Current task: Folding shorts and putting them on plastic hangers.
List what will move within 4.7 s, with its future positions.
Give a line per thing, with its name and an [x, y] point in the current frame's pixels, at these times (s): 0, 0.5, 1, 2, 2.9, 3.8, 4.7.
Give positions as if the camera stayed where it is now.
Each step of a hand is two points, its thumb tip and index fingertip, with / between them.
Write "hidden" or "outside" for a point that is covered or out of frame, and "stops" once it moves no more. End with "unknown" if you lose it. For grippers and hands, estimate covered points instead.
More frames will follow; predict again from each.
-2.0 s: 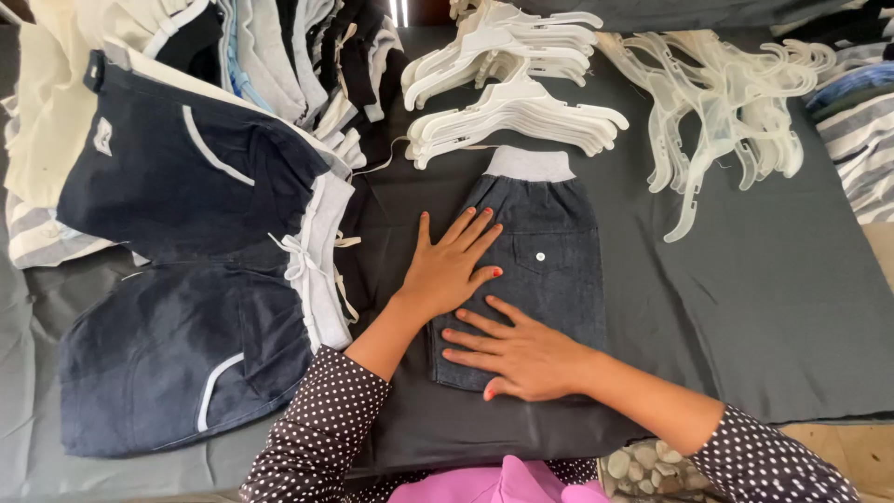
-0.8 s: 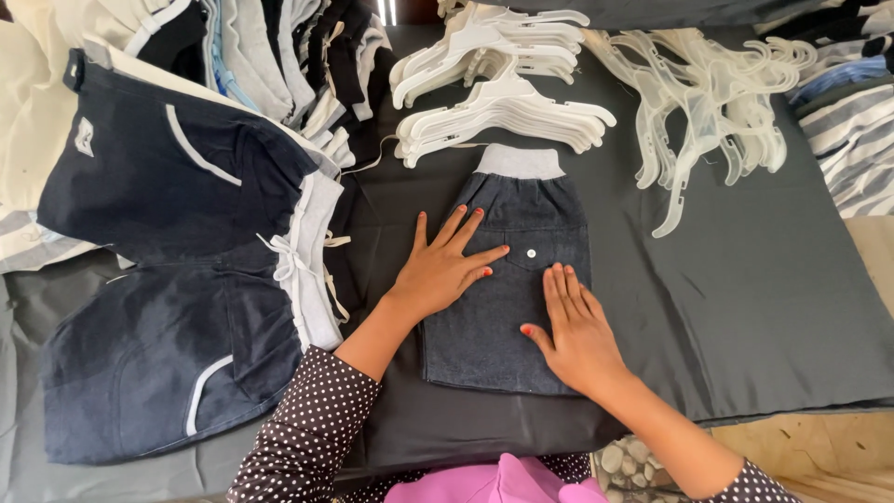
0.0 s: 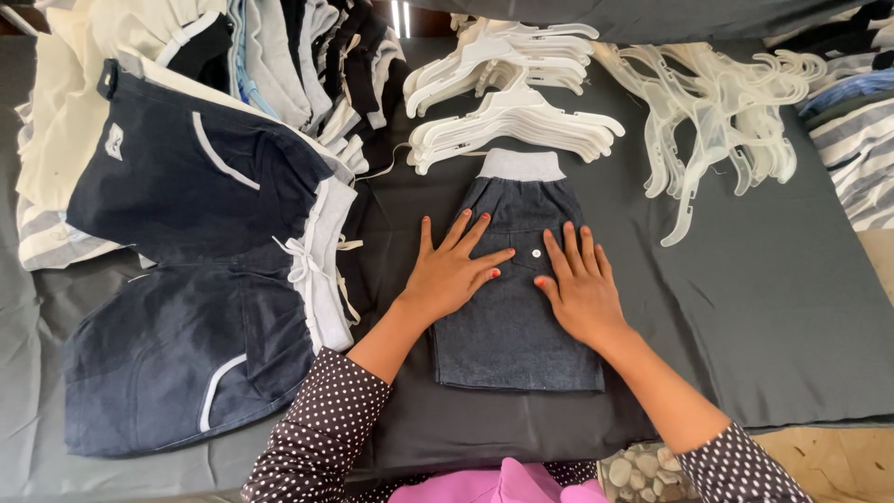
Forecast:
dark denim shorts with white waistband: [518, 274] [518, 274] [501, 271] [507, 283] [506, 280] [506, 280] [502, 288]
left hand: [498, 271]/[513, 253] [495, 270]/[507, 244] [530, 286]/[508, 233] [379, 258]/[361, 224] [433, 279]/[428, 241] [474, 238]/[464, 199] [453, 252]/[442, 220]
right hand: [537, 278]/[548, 234] [572, 280]/[600, 241] [519, 293]/[515, 254] [586, 300]/[583, 256] [579, 289]/[597, 250] [554, 237]/[563, 204] [576, 280]/[581, 241]

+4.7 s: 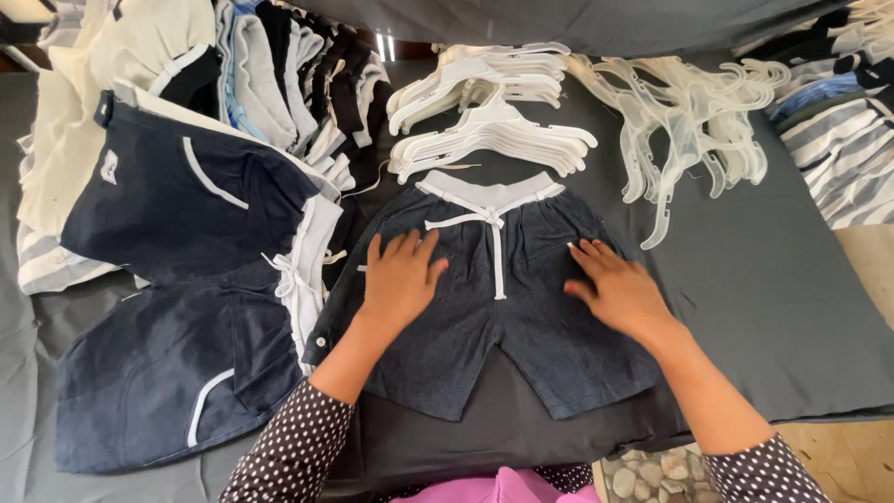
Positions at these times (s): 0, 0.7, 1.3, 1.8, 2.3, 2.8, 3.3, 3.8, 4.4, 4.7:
clear plastic hanger: [680, 142] [680, 142] [680, 142] [680, 142] [693, 134] [686, 139] [714, 97] [731, 71] [653, 94] [715, 81]
left hand: [447, 263]/[435, 232] [448, 204]/[435, 171] [442, 217]/[446, 207] [447, 219]/[449, 205] [448, 219]/[449, 206] [451, 214]/[450, 206] [451, 214]/[451, 207] [448, 210]/[468, 195] [437, 212]/[450, 210] [434, 215]/[453, 219]
right hand: [570, 287]/[572, 248] [506, 225]/[511, 198] [580, 189]/[577, 190] [655, 193]/[708, 175] [674, 198]/[684, 182] [702, 208]/[701, 203] [673, 202]/[672, 185] [720, 102]/[698, 98] [664, 116]/[669, 120] [678, 122]/[699, 120]

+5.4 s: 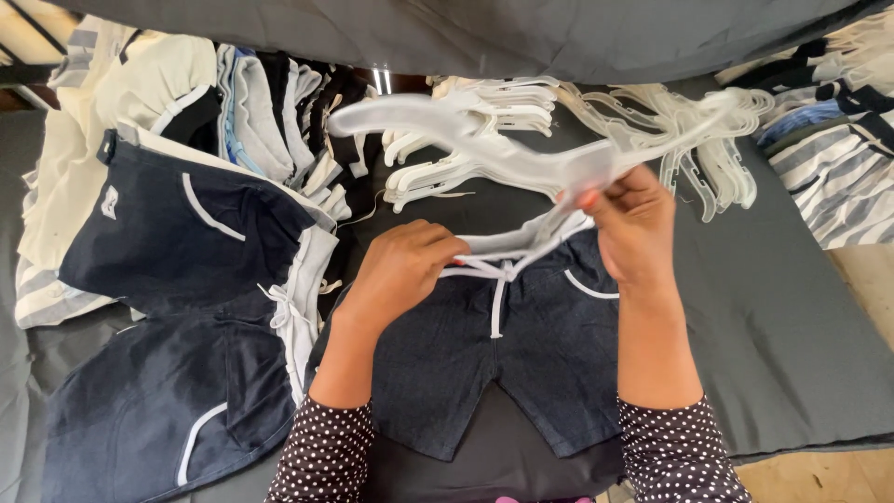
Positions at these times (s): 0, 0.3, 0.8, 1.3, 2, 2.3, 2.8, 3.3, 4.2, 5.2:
dark denim shorts with white waistband: [496, 335] [500, 342] [501, 339] [500, 330] [499, 331] [497, 332] [494, 337] [504, 330] [505, 314] [507, 304]
clear plastic hanger: [584, 168] [523, 200] [576, 205] [611, 196] [604, 201] [598, 206] [532, 240] [530, 223] [522, 184] [516, 174]
left hand: [454, 249]/[462, 256] [454, 246]/[465, 252] [439, 238]/[443, 234] [385, 223]/[388, 235] [384, 226]/[386, 237] [379, 223]/[380, 237] [443, 237]/[437, 239] [455, 265]/[448, 185] [428, 233]/[432, 216] [423, 242]/[416, 217]
right hand: [585, 194]/[598, 179] [539, 221]/[563, 210] [597, 225]/[612, 217] [637, 206]/[630, 201] [633, 213]/[628, 206] [631, 215]/[622, 215] [566, 251]/[577, 245] [562, 224]/[578, 209] [618, 181]/[588, 177] [609, 217]/[614, 193]

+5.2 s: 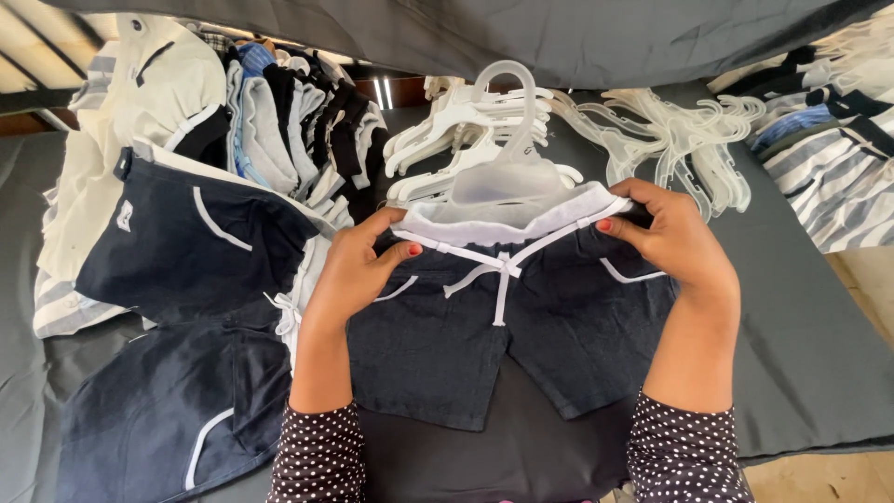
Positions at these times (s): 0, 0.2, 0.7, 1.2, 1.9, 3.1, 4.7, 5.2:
dark denim shorts with white waistband: [503, 307] [503, 304] [514, 305] [521, 297] [513, 292] [575, 252] [727, 239] outside
clear plastic hanger: [508, 182] [512, 181] [549, 201] [575, 192] [535, 171] [673, 110] [852, 88] outside
left hand: [419, 247]/[413, 225] [417, 240]/[410, 215] [439, 249]/[438, 221] [441, 249]/[433, 220] [406, 224]/[402, 212] [416, 244]/[419, 212] [511, 232]/[512, 209] [646, 246]/[659, 210]
right hand: [601, 221]/[605, 198] [597, 236]/[605, 188] [583, 199]/[587, 205] [615, 185]/[616, 203] [633, 220]/[635, 193] [701, 170]/[717, 171] [867, 154]/outside outside

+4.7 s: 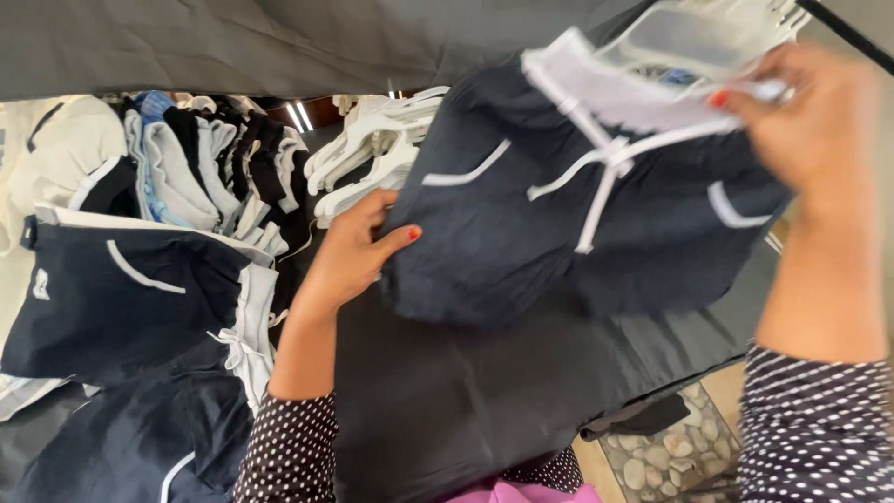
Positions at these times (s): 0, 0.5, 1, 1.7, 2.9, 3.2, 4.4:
dark denim shorts with white waistband: [587, 196] [769, 116] [875, 168] [789, 212] [797, 188] [801, 178] [801, 178]
clear plastic hanger: [687, 39] outside outside [802, 148] [829, 126] [841, 118] [841, 118]
left hand: [418, 228]/[416, 206] [555, 216]/[559, 180] [602, 281]/[618, 271] [577, 272]/[597, 271] [578, 271]/[591, 274] [581, 271]/[594, 273] [587, 275]/[594, 270]
right hand: [722, 95]/[746, 82] outside outside [831, 177]/[828, 175] unknown

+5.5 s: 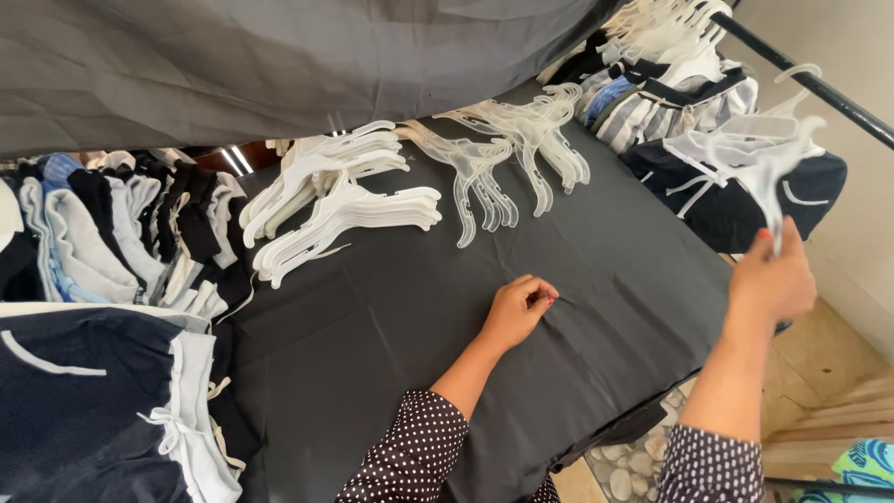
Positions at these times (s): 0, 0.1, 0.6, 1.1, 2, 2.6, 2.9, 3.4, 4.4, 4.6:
dark denim shorts with white waistband: [733, 189] [733, 189] [698, 140] [693, 133] [679, 146] stops
clear plastic hanger: [761, 129] [761, 129] [717, 86] [710, 78] [704, 81] [704, 81] [704, 81] [704, 81] hidden hidden
clear plastic hanger: [761, 175] [743, 159] [696, 117] [699, 104] [781, 62] [771, 70] [618, 133] [504, 171] [471, 192] [471, 192]
left hand: [546, 299]/[556, 300] [546, 299]/[556, 299] [547, 300]/[556, 301] [546, 300]/[555, 300] [546, 298]/[555, 299] [548, 301]/[557, 301] [541, 293]/[546, 287] [467, 311]/[466, 315] [198, 352]/[214, 323] [194, 351]/[200, 333]
right hand: [770, 233]/[786, 221] [758, 216]/[775, 202] [717, 159]/[723, 147] [727, 149]/[732, 137] [766, 129]/[750, 133] [753, 138]/[734, 142] [618, 198]/[613, 193] [527, 200]/[531, 188] [346, 331]/[345, 331] [345, 331]/[344, 333]

